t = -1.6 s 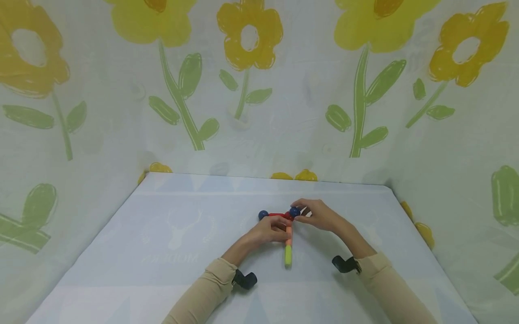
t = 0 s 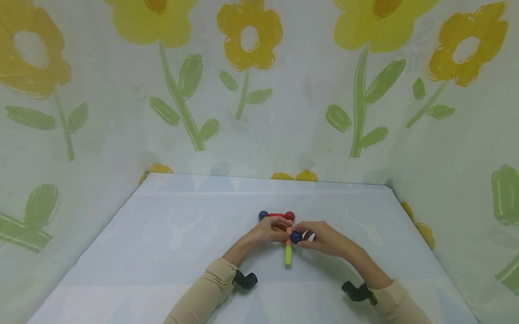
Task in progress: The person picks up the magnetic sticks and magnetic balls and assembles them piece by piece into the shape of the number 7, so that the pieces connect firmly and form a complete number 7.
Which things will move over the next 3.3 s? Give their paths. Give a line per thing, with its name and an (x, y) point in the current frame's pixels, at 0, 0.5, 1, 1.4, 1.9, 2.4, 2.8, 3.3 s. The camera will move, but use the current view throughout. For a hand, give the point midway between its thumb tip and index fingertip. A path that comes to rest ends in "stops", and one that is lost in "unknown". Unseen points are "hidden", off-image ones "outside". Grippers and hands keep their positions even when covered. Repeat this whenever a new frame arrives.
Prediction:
dark blue magnetic ball: (296, 238) (295, 242) (294, 247) (291, 256) (289, 266) (288, 270) stops
right hand: (294, 241) (292, 246) (291, 251) (289, 259) (287, 272) (287, 274) stops

